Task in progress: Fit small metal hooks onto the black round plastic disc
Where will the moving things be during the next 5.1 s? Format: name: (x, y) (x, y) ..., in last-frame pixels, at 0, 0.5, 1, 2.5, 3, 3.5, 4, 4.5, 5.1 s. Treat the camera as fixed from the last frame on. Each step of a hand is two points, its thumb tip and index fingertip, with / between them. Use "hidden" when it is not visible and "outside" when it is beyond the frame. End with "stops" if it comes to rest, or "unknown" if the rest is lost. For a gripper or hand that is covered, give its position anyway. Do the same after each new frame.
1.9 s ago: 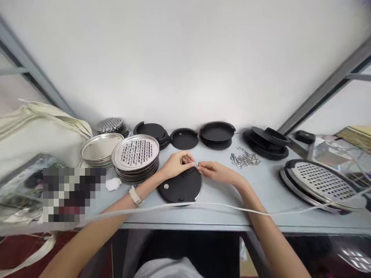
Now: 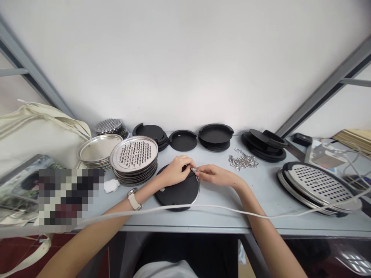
left hand: (190, 166)/(196, 171) (193, 174)/(187, 172) (192, 180)/(194, 175) (192, 178)/(190, 175) stops

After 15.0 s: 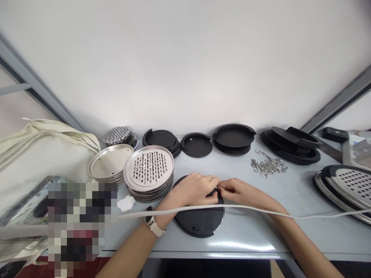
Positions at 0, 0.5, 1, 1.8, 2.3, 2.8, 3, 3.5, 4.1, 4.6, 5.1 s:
right hand: (221, 192)/(231, 195) (221, 192)/(232, 195) (220, 191)/(231, 199) (219, 190)/(228, 200) (220, 189)/(225, 200) (220, 193)/(232, 200) (219, 191)/(230, 199) (220, 189)/(227, 199) (220, 192)/(232, 196) (222, 192)/(234, 196) (223, 193)/(236, 195)

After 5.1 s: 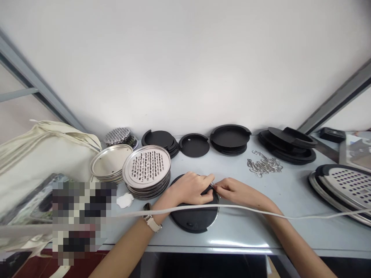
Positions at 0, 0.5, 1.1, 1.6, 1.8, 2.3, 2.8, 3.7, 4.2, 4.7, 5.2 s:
small metal hook: (213, 186) (213, 187) (214, 187) (214, 187) (214, 187) (213, 187) (213, 187) (212, 188) (213, 187) (214, 185) (219, 176)
left hand: (210, 191)/(209, 187) (211, 191)/(210, 187) (211, 190)/(210, 187) (211, 191)/(209, 187) (211, 191)/(209, 186) (210, 191)/(210, 186) (211, 191)/(210, 185) (210, 191)/(210, 188) (210, 191)/(212, 184) (210, 181)/(208, 182) (210, 217)/(210, 188)
right hand: (218, 191)/(230, 193) (217, 191)/(230, 193) (216, 191)/(229, 194) (216, 191)/(229, 193) (215, 190)/(228, 194) (214, 188)/(228, 195) (213, 188)/(227, 196) (212, 187)/(224, 198) (213, 188)/(221, 196) (213, 185)/(223, 194) (219, 178)/(228, 188)

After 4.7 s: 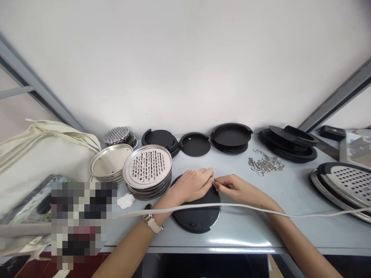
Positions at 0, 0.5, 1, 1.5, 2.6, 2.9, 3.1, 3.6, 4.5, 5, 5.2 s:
black round plastic disc: (196, 203) (196, 203) (201, 200) (208, 198) (210, 198) stops
small metal hook: (216, 184) (221, 175) (215, 171) (207, 165) (207, 169) (209, 169) (211, 171) stops
left hand: (212, 180)/(210, 181) (213, 217)/(212, 187) (223, 221)/(219, 190) (235, 184)/(216, 178) (203, 169)/(208, 169) (203, 169)/(207, 170) (203, 169)/(206, 171) (203, 169)/(206, 171) (207, 169)/(209, 172) stops
right hand: (215, 184)/(225, 193) (221, 177)/(230, 187) (217, 169)/(214, 165) (210, 162)/(209, 165) (210, 167)/(211, 171) (211, 166)/(213, 171) (211, 166)/(214, 172) (212, 167)/(216, 174) stops

